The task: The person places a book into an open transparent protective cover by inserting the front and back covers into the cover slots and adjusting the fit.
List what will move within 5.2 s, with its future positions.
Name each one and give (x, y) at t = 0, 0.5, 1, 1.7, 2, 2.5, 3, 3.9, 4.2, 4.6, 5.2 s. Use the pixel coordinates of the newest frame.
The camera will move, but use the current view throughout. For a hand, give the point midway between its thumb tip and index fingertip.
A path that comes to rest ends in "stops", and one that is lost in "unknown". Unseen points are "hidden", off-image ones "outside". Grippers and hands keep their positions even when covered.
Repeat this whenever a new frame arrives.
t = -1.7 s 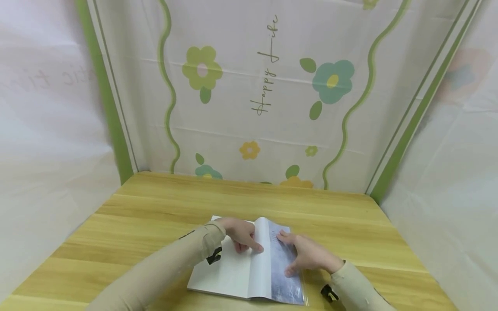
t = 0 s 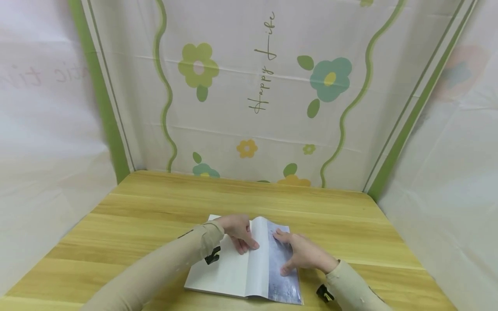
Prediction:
right hand: (276, 256) (276, 256) (276, 256) (297, 228) (303, 230) (303, 233) (299, 234) (293, 235) stops

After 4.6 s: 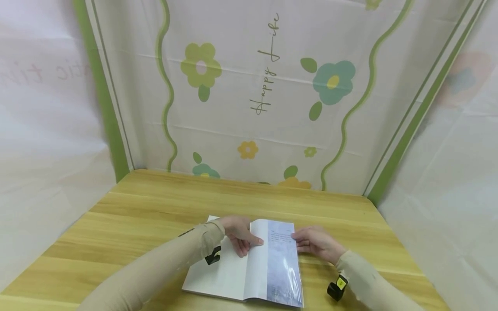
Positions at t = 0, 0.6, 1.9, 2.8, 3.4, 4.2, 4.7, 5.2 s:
lavender paperback book: (244, 262) (244, 261) (252, 260) (245, 258) (240, 257) (234, 257) (231, 257) (230, 257)
transparent plastic book cover: (284, 266) (285, 264) (285, 257) (273, 256) (260, 257) (250, 260) (247, 258) (243, 256)
left hand: (255, 248) (255, 248) (277, 236) (283, 235) (276, 235) (263, 234) (251, 228) (242, 225)
right hand: (291, 240) (292, 237) (291, 225) (286, 219) (278, 222) (270, 219) (267, 215) (264, 242)

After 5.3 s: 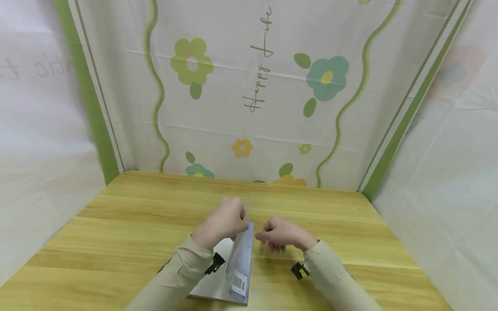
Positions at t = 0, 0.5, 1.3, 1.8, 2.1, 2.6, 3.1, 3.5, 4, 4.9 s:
transparent plastic book cover: (240, 258) (237, 257) (229, 256) (230, 255) (229, 255) (229, 256) (232, 256) stops
left hand: (236, 226) (226, 228) (213, 235) (214, 242) (214, 244) (216, 243) (218, 245) (216, 246) (215, 247) (214, 250)
right hand: (260, 244) (257, 254) stops

